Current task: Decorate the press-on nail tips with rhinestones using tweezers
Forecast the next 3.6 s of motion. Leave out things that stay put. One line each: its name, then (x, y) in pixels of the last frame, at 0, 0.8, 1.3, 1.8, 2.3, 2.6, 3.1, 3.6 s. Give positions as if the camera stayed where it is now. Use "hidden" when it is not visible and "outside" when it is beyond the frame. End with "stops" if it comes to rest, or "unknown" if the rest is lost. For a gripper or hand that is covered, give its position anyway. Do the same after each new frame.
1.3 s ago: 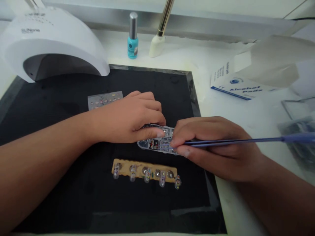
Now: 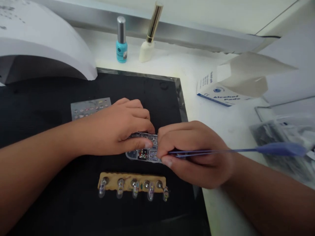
blue tweezers: (231, 151) (234, 156) (235, 163) (233, 169) (232, 168) (230, 166) (229, 167) (234, 165)

